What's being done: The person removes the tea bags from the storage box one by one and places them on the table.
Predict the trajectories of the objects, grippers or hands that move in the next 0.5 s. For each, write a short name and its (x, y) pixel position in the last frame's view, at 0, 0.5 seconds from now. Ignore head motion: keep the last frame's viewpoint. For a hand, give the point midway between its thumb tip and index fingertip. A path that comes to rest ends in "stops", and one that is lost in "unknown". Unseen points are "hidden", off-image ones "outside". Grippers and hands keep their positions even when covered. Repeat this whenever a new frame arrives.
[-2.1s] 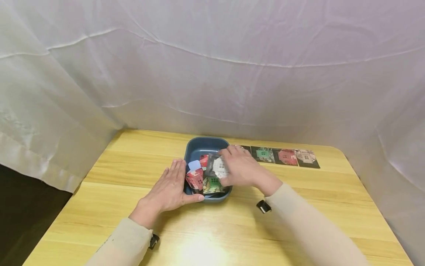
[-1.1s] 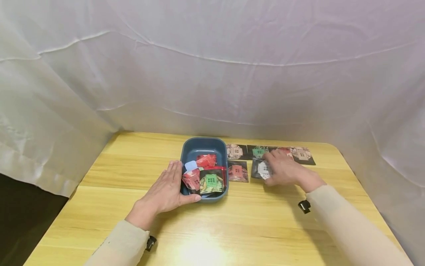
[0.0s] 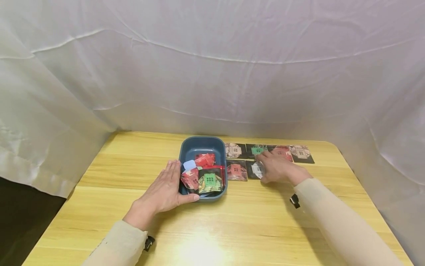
right hand: (259, 168) (254, 161)

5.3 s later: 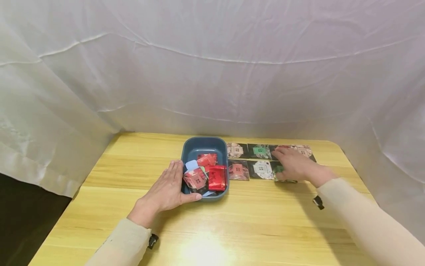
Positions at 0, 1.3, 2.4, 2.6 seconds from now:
red and black tea bag: (196, 180) (194, 180) (199, 166) (208, 162)
right hand: (273, 163) (199, 182) (204, 168) (212, 165)

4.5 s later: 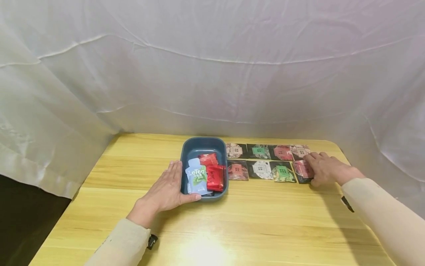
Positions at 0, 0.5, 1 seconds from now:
right hand: (309, 171) (309, 171) (296, 163)

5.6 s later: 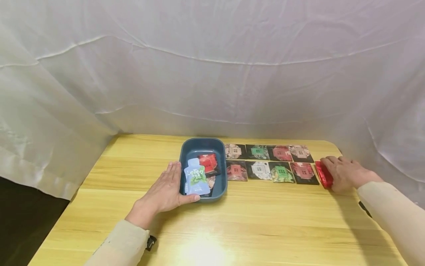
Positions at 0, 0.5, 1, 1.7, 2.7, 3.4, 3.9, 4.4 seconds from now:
light blue LeTea pouch: (197, 178) (197, 178) (197, 178) (197, 178) (194, 177) (193, 177) (197, 168) (209, 163)
right hand: (327, 172) (328, 172) (287, 156) (215, 164) (198, 179) (195, 179) (200, 170) (212, 166)

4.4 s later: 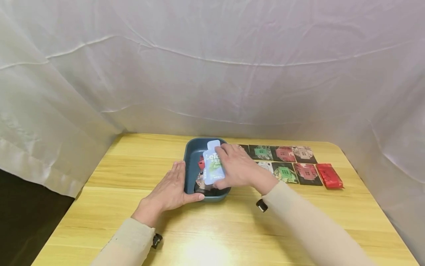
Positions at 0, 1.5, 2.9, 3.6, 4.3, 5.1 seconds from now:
light blue LeTea pouch: (213, 163) (240, 203) stops
right hand: (216, 166) (242, 207) (219, 166) (210, 169) (208, 173) (209, 167)

